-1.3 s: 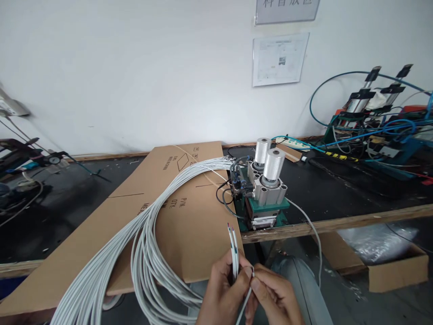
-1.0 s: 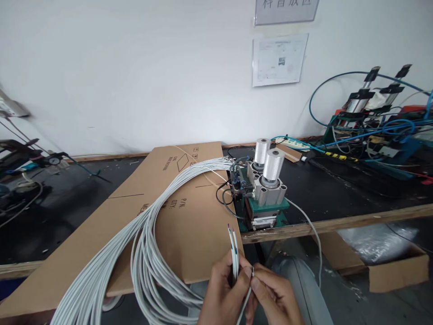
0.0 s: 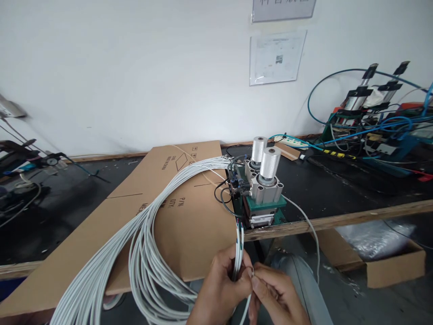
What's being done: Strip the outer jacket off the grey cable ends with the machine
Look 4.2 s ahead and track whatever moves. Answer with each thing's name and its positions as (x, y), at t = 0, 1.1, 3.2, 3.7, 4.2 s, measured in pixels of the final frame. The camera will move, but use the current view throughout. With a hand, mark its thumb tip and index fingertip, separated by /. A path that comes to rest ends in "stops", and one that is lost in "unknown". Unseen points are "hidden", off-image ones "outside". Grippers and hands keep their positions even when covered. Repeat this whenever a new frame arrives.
bunch of grey cables: (239, 254) (241, 256) hidden hidden (269, 247)
grey cable: (247, 306) (253, 310) (267, 236) stops
left hand: (254, 272)/(246, 276) (251, 285)/(248, 282) unknown
right hand: (250, 277)/(249, 305) (250, 281)/(262, 319) (268, 220)/(260, 231) (269, 223)/(261, 230) (269, 224)/(264, 230)

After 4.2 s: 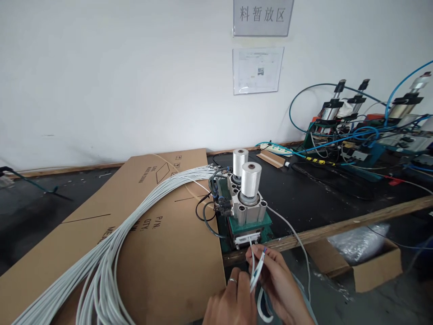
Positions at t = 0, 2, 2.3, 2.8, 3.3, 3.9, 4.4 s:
bunch of grey cables: (256, 274) (230, 300) (228, 295) (208, 291) (205, 295) (209, 294) (208, 297)
left hand: (238, 280)/(247, 285) (235, 319)/outside (234, 318)/outside (233, 306)/(228, 316) (232, 318)/(228, 312) outside (232, 319)/outside
right hand: (255, 248)/(250, 254) (260, 323)/outside (232, 301)/(231, 322) (224, 324)/outside outside outside outside

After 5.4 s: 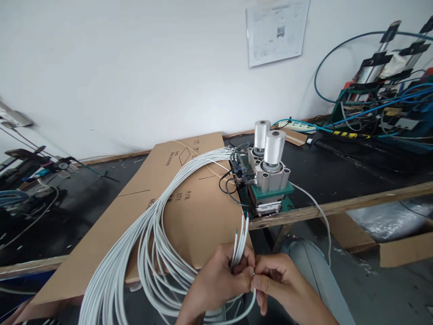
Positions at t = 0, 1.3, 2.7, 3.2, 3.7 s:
bunch of grey cables: (239, 248) (233, 250) (238, 239) (256, 237) (271, 235)
grey cable: (254, 299) (248, 292) (260, 270) (272, 221) (273, 216)
left hand: (250, 277)/(250, 273) (255, 259)/(251, 270) (259, 248)/(258, 254) unknown
right hand: (249, 277)/(256, 294) (251, 273)/(253, 287) (264, 250)/(260, 263) (274, 215)/(266, 224) (276, 213)/(269, 232)

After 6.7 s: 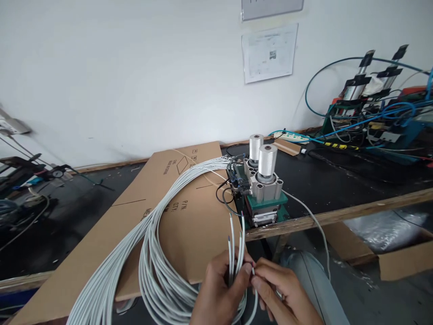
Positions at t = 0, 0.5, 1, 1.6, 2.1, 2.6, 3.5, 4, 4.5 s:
bunch of grey cables: (236, 255) (236, 259) (234, 258) (221, 260) (226, 258) (228, 254) (259, 253) (267, 250) (274, 248)
grey cable: (256, 302) (262, 314) (246, 304) (240, 300) (242, 303) (246, 300) (271, 258) (270, 236) (270, 233)
left hand: (253, 261)/(254, 271) (251, 281)/(247, 282) (252, 268)/(248, 283) (243, 261)/(243, 279) (249, 266)/(243, 275) (250, 267)/(243, 277) (255, 260)/(261, 264) unknown
right hand: (251, 275)/(258, 308) (252, 287)/(250, 309) (250, 277)/(251, 315) (241, 277)/(233, 300) (243, 277)/(242, 307) (247, 277)/(246, 308) (274, 237)/(266, 254) (270, 218)/(263, 233) (267, 217)/(261, 229)

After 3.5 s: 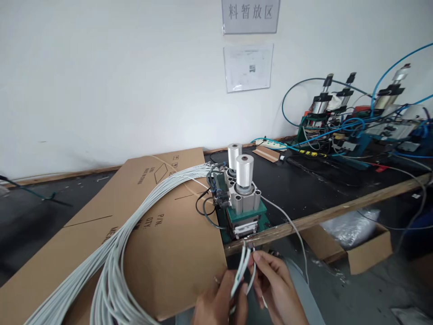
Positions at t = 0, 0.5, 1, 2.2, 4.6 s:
bunch of grey cables: (240, 272) (249, 266) (257, 262) (258, 260) (217, 282)
grey cable: (252, 277) (251, 251) (251, 247) (250, 245) hidden
right hand: (254, 253)/(248, 272) (251, 231)/(245, 247) (248, 230)/(243, 242) (249, 232)/(247, 244) (233, 312)/outside

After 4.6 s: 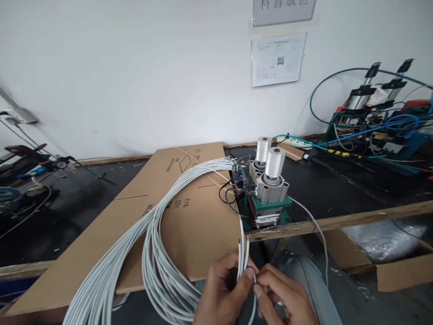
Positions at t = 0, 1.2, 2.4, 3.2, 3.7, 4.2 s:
bunch of grey cables: (242, 256) (235, 261) (246, 270) (228, 265) (225, 268) (228, 258)
grey cable: (254, 305) outside outside (242, 313) (241, 307) hidden
left hand: (256, 266)/(256, 279) (249, 289)/(243, 291) (254, 303)/(251, 306) (245, 274)/(243, 286) (241, 274)/(241, 286) (242, 266)/(244, 281)
right hand: (256, 283)/(253, 306) (259, 295)/(253, 312) (261, 309)/outside (248, 288)/(238, 306) unknown

